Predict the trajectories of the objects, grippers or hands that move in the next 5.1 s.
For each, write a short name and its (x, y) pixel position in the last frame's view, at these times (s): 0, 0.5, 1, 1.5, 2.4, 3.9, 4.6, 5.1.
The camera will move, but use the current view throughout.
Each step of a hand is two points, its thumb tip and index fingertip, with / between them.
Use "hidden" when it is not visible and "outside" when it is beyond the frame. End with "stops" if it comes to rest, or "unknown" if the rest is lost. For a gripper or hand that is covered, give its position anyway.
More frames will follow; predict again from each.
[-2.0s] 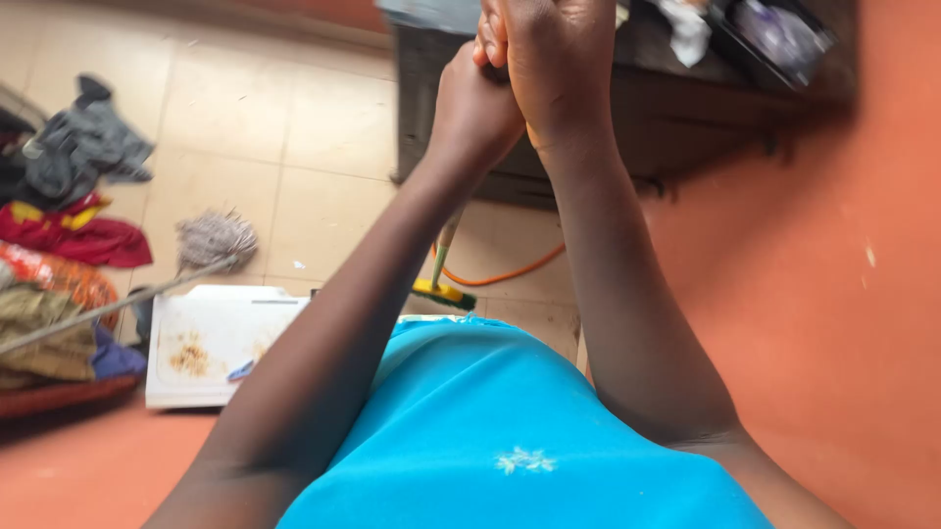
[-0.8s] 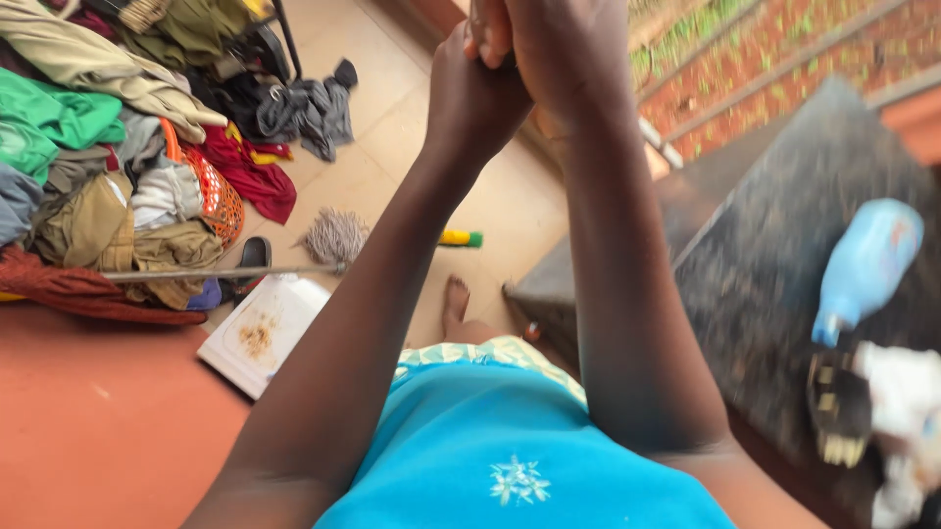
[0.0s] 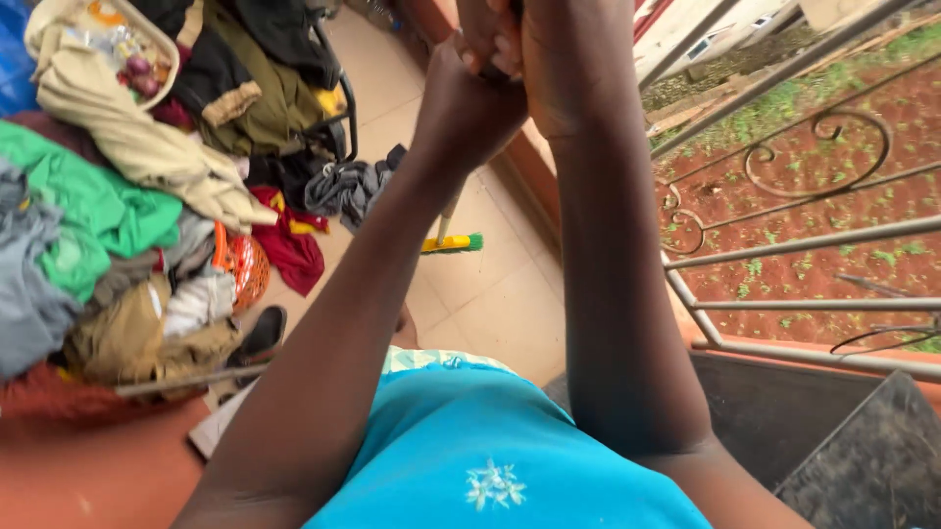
yellow and green broom with wooden handle: (444, 242) (389, 95) (418, 41) outside outside outside outside outside
left hand: (536, 68)/(522, 64) outside outside outside outside outside outside outside
right hand: outside/(509, 32) outside outside outside outside outside outside outside

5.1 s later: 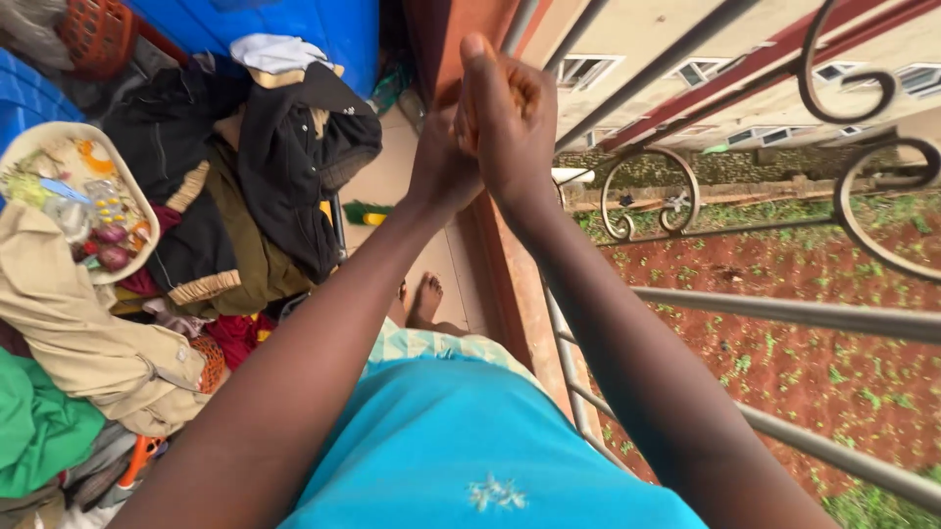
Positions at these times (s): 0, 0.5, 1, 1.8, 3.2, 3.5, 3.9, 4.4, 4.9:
yellow and green broom with wooden handle: (373, 217) (379, 170) (342, 175) (300, 212) (366, 136) (314, 212) (301, 202) (311, 266) (354, 162)
left hand: (510, 128)/(501, 112) (504, 127)/(491, 123) (465, 137)/(453, 146) (432, 213)/(428, 199) (500, 126)/(485, 122) (502, 82)/(491, 72) (480, 104)/(476, 94) (505, 140)/(486, 151) (485, 136)/(470, 137)
right hand: (476, 39)/(477, 113) (489, 32)/(478, 102) (426, 9)/(416, 93) (348, 118)/(364, 184) (457, 50)/(488, 132) outside/(490, 53) outside/(457, 98) (435, 9)/(478, 111) (435, 56)/(473, 139)

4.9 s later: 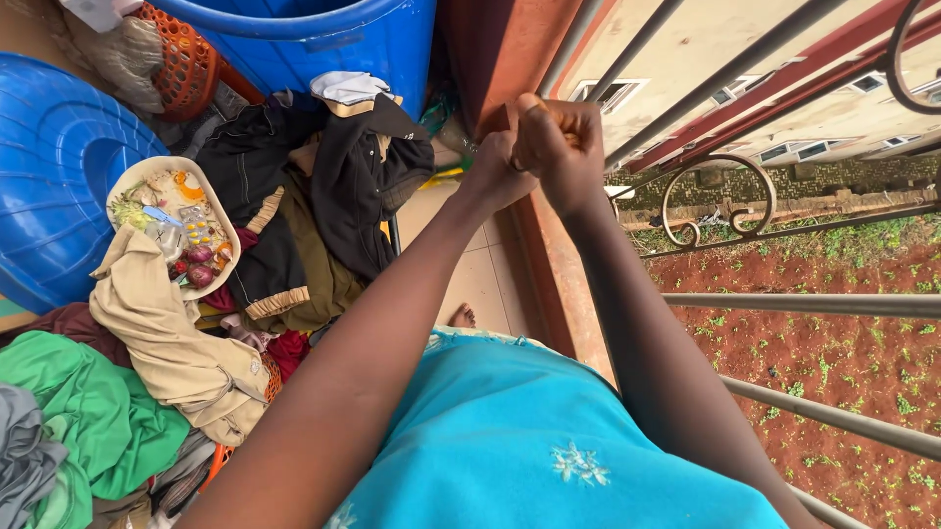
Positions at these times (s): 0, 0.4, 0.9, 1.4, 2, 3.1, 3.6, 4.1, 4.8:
yellow and green broom with wooden handle: (445, 176) (432, 254) (464, 196) (458, 219) (459, 218) (470, 235) (458, 255) (466, 229) (470, 250)
left hand: (542, 160)/(528, 161) (592, 158)/(577, 162) (567, 171)/(556, 167) (608, 157)/(590, 160) (591, 169)/(580, 168) (604, 186)/(591, 191) (608, 179)/(595, 190) (599, 189)/(581, 194) (559, 237)/(559, 237)
right hand: (529, 99)/(549, 157) (578, 59)/(593, 131) (560, 93)/(578, 153) (620, 59)/(620, 134) (598, 84)/(604, 146) (630, 84)/(633, 152) (651, 70)/(643, 144) (612, 89)/(611, 158) (570, 154)/(572, 202)

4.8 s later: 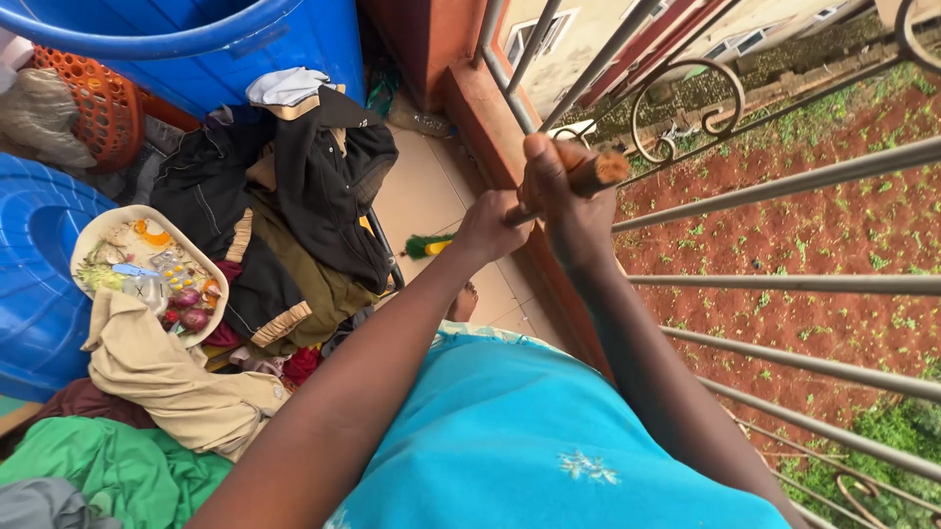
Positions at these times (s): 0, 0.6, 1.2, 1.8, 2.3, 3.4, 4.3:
yellow and green broom with wooden handle: (437, 247) (425, 274) (428, 267) (415, 259) (404, 304) (477, 237) (518, 211)
left hand: (531, 214)/(530, 214) (526, 215)/(518, 225) (515, 226)/(509, 230) (508, 227)/(503, 229) (522, 256)/(514, 259) (544, 246)/(540, 241) (581, 225)/(567, 221)
right hand: (533, 141)/(540, 192) (533, 143)/(543, 195) (516, 177)/(531, 229) (501, 192)/(524, 240) (532, 206)/(539, 254) (569, 211)/(567, 253) (629, 184)/(621, 226)

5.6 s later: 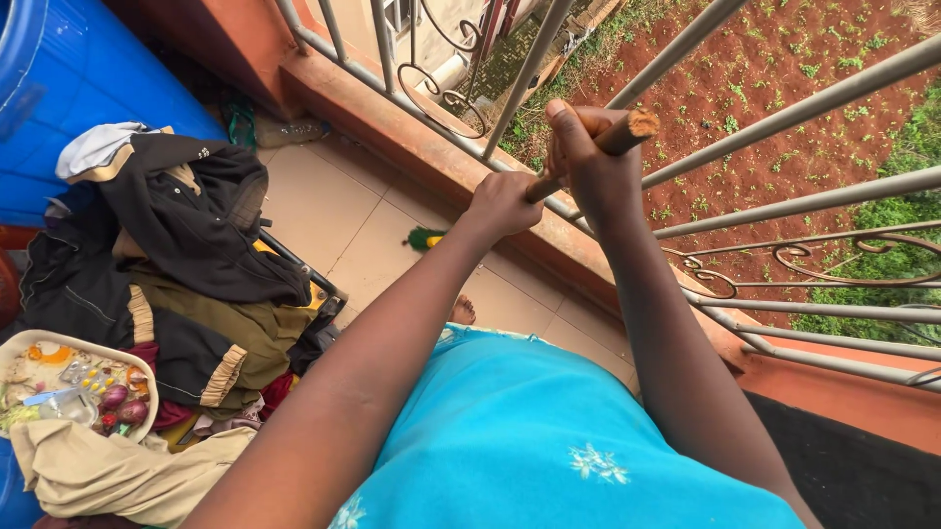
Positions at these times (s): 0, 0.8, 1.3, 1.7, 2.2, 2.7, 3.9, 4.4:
yellow and green broom with wooden handle: (432, 240) (467, 224) (450, 212) (434, 236) (419, 226) (380, 267) (258, 355) (254, 333)
left hand: (536, 199)/(534, 198) (570, 196)/(574, 195) (549, 181)/(554, 178) (534, 201)/(534, 200) (508, 195)/(511, 185) (474, 209)/(473, 208) (377, 257)/(380, 260) (353, 262)/(355, 260)
right hand: (555, 105)/(566, 157) (611, 97)/(614, 154) (587, 75)/(591, 140) (553, 103)/(562, 155) (527, 92)/(536, 147) (453, 112)/(479, 164) (260, 197)/(309, 245) (247, 224)/(302, 260)

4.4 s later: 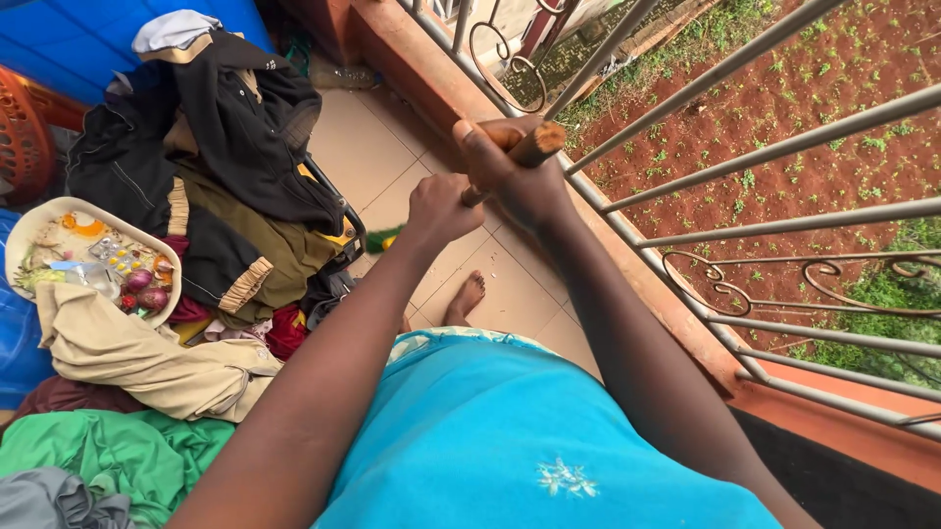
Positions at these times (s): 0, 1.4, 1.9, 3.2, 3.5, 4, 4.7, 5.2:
yellow and green broom with wooden handle: (388, 241) (478, 274) (476, 294) (504, 212) (545, 225) (572, 248) (594, 224) (575, 264)
left hand: (473, 200)/(471, 199) (569, 237)/(564, 238) (572, 251)/(569, 249) (564, 217)/(561, 214) (616, 225)/(612, 220) (667, 240)/(663, 227) (664, 231)/(665, 230) (669, 239)/(669, 236)
right hand: (461, 126)/(498, 175) (609, 188)/(623, 236) (638, 183)/(645, 238) (609, 200)/(604, 233) (671, 189)/(657, 231) (771, 172)/(749, 224) (752, 192)/(728, 232) (810, 168)/(789, 221)

